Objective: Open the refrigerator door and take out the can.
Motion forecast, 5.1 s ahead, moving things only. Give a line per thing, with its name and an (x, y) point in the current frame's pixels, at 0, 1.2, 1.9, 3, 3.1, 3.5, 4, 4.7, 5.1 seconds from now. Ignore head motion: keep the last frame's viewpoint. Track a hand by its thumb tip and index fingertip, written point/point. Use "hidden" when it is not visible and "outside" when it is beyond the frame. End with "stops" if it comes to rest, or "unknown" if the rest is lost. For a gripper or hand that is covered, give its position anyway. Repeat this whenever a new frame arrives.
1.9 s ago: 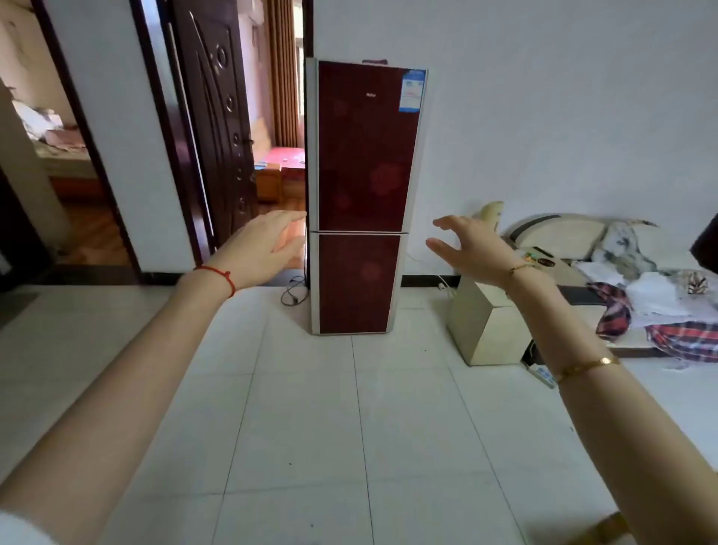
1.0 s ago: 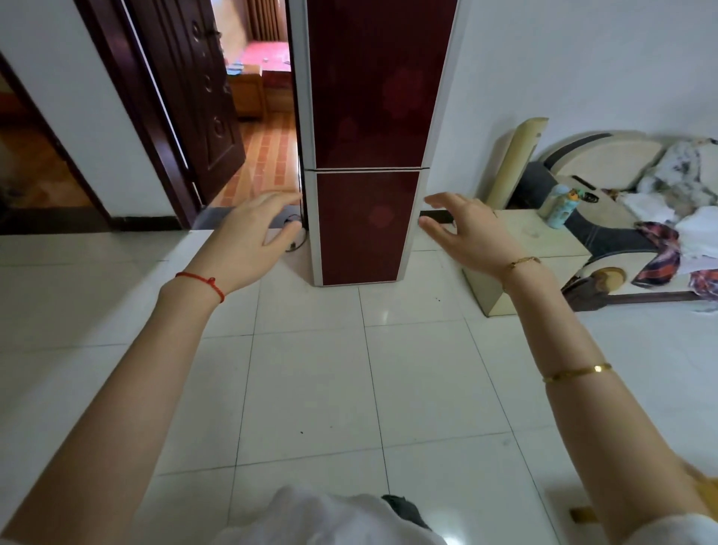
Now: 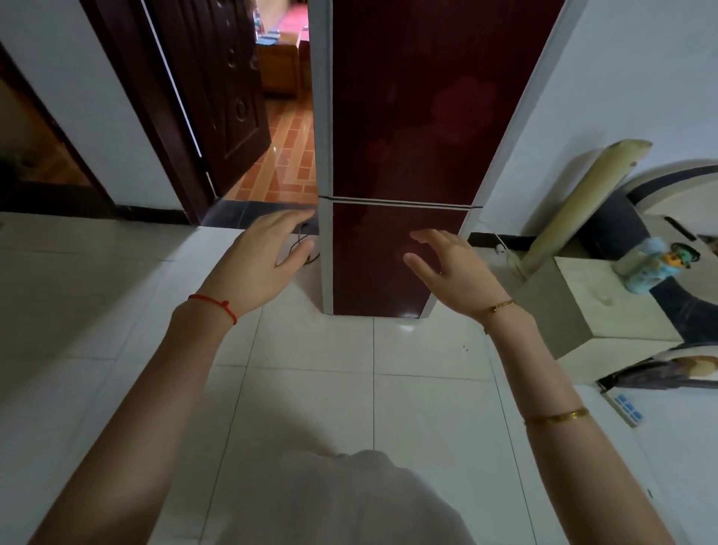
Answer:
dark red upper refrigerator door: (426, 79) (426, 79) (444, 58) (455, 106) (461, 109) (524, 129) (578, 139) (646, 137) (627, 125)
left hand: (309, 240)/(310, 209) (308, 84)/(301, 61) (319, 73)/(319, 60) (362, 134)/(365, 137) (371, 140)/(378, 140) (388, 131)/(400, 124) (435, 147)/(445, 104) (563, 186)/(595, 138) (626, 194)/(675, 149)
right hand: (407, 255)/(414, 235) (344, 111)/(353, 107) (337, 105)/(355, 93) (381, 135)/(406, 117) (389, 140)/(418, 123) (429, 161)/(462, 145) (492, 183)/(524, 167) (681, 222)/(667, 218) outside

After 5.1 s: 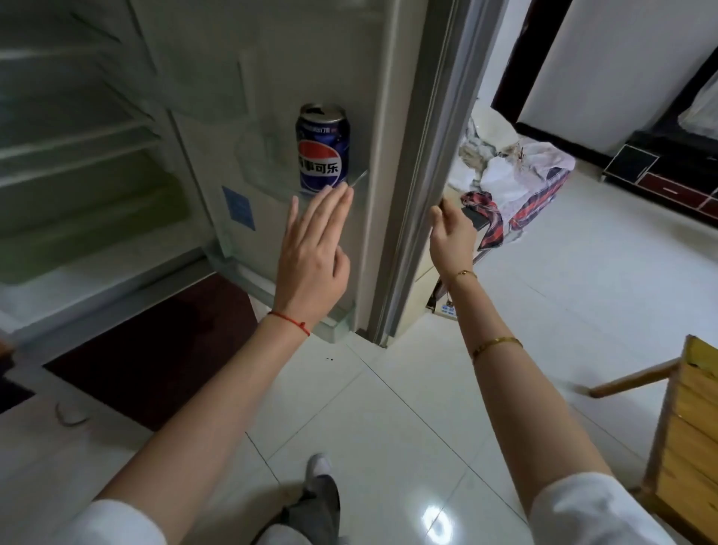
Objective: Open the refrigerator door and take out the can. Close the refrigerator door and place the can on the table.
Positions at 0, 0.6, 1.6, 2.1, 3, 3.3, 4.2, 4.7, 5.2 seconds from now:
dark red upper refrigerator door: (309, 135) (313, 99) (328, 73) (347, 54) (365, 26) (384, 24) (426, 99) (388, 145) (326, 188)
blue Pepsi can: (323, 151) (323, 151) (323, 151) (401, 95) (417, 65) (424, 70) (397, 195) (320, 291) (200, 367)
left hand: (334, 241)/(341, 187) (398, 196)/(406, 146) (425, 147)/(424, 107) (405, 98)/(360, 81) (428, 67)/(398, 51) (442, 68)/(420, 43) (433, 197)/(399, 167) (387, 300)/(308, 265) (276, 386)/(183, 356)
right hand: (439, 212)/(434, 224) (457, 162)/(451, 169) (445, 121)/(435, 132) (448, 117)/(431, 126) (450, 120)/(431, 137) (455, 128)/(449, 143) (454, 192)/(465, 213) (399, 250)/(395, 217) (258, 321)/(263, 217)

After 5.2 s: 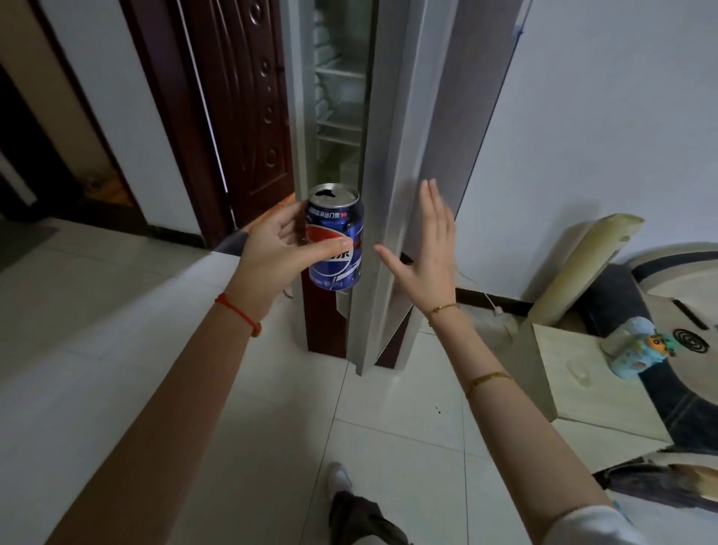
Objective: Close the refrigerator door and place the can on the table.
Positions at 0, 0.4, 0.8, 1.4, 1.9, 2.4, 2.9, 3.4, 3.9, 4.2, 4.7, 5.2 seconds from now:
dark red upper refrigerator door: (432, 146) (399, 110) (383, 75) (355, 62) (339, 61) (332, 61) (325, 82) (325, 82) (325, 82) (325, 82) (325, 82) hidden
blue Pepsi can: (334, 237) (302, 206) (286, 165) (272, 135) (267, 122) (263, 114) (286, 130) (321, 154) (358, 193) (371, 232) (345, 375) outside
left hand: (345, 248)/(327, 203) (309, 217)/(295, 181) (297, 167)/(277, 147) (278, 138)/(265, 122) (270, 131)/(268, 111) (268, 116)/(267, 106) (286, 136)/(288, 117) (319, 162)/(325, 142) (346, 201)/(367, 182) (354, 239)/(383, 220) (319, 381)/(369, 357) outside
right hand: (375, 239)/(426, 187) (349, 192)/(362, 153) (327, 161)/(328, 129) (313, 139)/(313, 115) (309, 124)/(314, 105) (310, 116)/(315, 101) (323, 154)/(317, 166) (345, 185)/(324, 184) (377, 232)/(358, 227) (388, 276)/(368, 264) (356, 460)/(340, 415) outside

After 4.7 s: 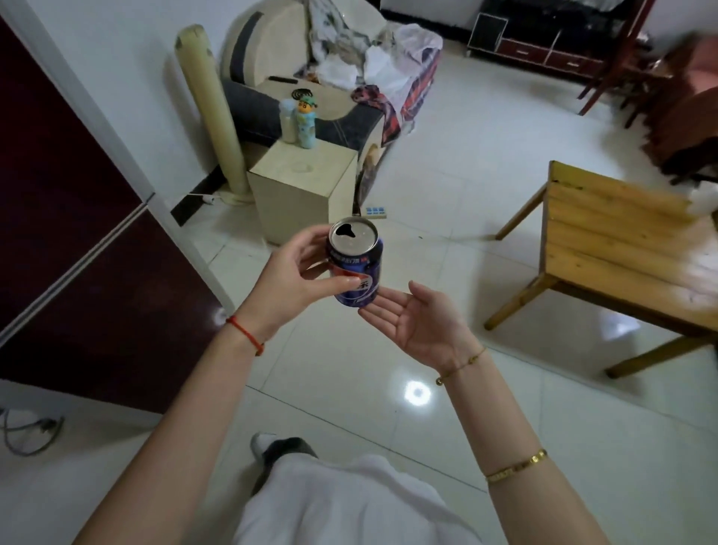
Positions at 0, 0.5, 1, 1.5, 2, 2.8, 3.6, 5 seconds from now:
blue Pepsi can: (355, 262) (562, 322) (704, 314) outside outside outside outside (691, 260)
left hand: (354, 288)/(341, 237) (572, 350)/(561, 294) outside/(717, 288) outside outside outside outside (700, 265)/(688, 248)
right hand: (403, 285)/(363, 295) (598, 361)/(546, 356) outside/(668, 348) outside outside outside outside (701, 276)/(691, 271)

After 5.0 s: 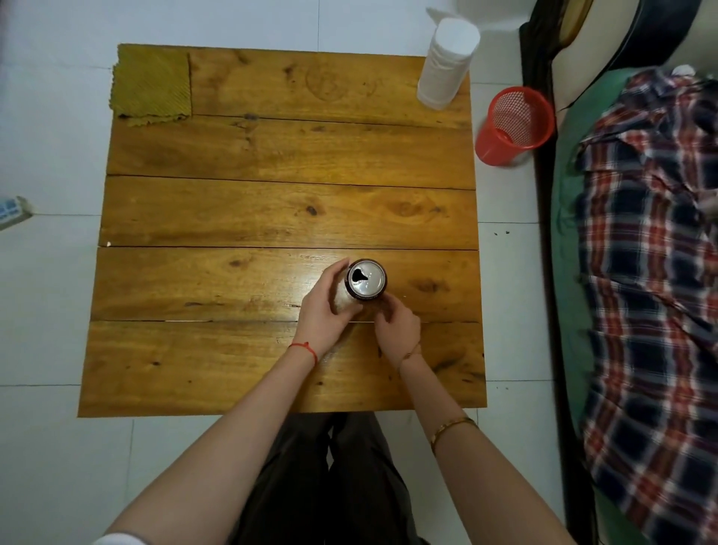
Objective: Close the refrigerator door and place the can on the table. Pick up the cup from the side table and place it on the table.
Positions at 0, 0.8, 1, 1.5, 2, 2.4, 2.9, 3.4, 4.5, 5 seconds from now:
left hand: (363, 308)/(349, 263) (265, 402)/(255, 339) (207, 463)/(192, 390) outside outside unknown
right hand: (381, 315)/(380, 293) (385, 382)/(393, 320) (369, 408)/(369, 335) (123, 537)/(115, 421) outside outside outside unknown

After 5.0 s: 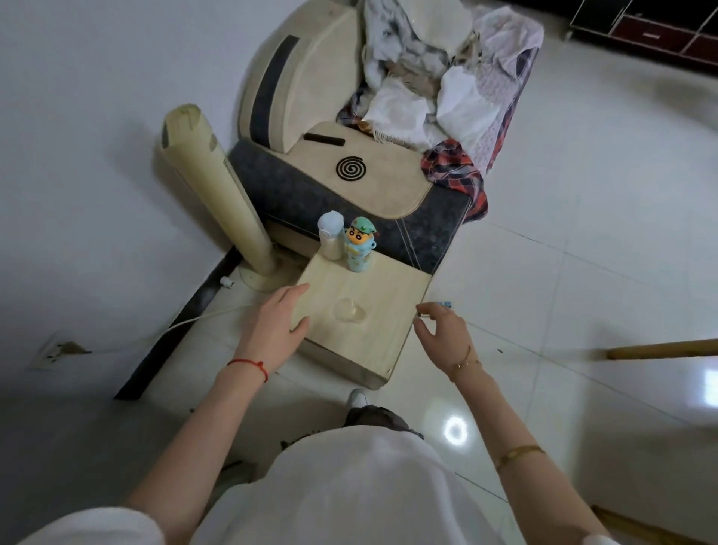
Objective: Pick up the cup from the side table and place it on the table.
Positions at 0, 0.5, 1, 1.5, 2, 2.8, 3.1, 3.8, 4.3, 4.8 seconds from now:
clear plastic cup: (348, 310) (348, 310) (353, 314) (362, 306) (388, 273) (509, 347) (634, 504) outside outside outside
left hand: (308, 316)/(306, 281) (334, 306)/(334, 284) (351, 326)/(348, 296) (366, 313)/(360, 291) (388, 286)/(388, 253) (502, 374)/(520, 327) outside/(659, 493) outside outside outside
right hand: (416, 321)/(417, 311) (409, 309)/(399, 312) (383, 320)/(374, 323) (380, 314)/(372, 313) (402, 292)/(389, 291) (510, 391)/(493, 372) outside/(597, 526) outside outside outside

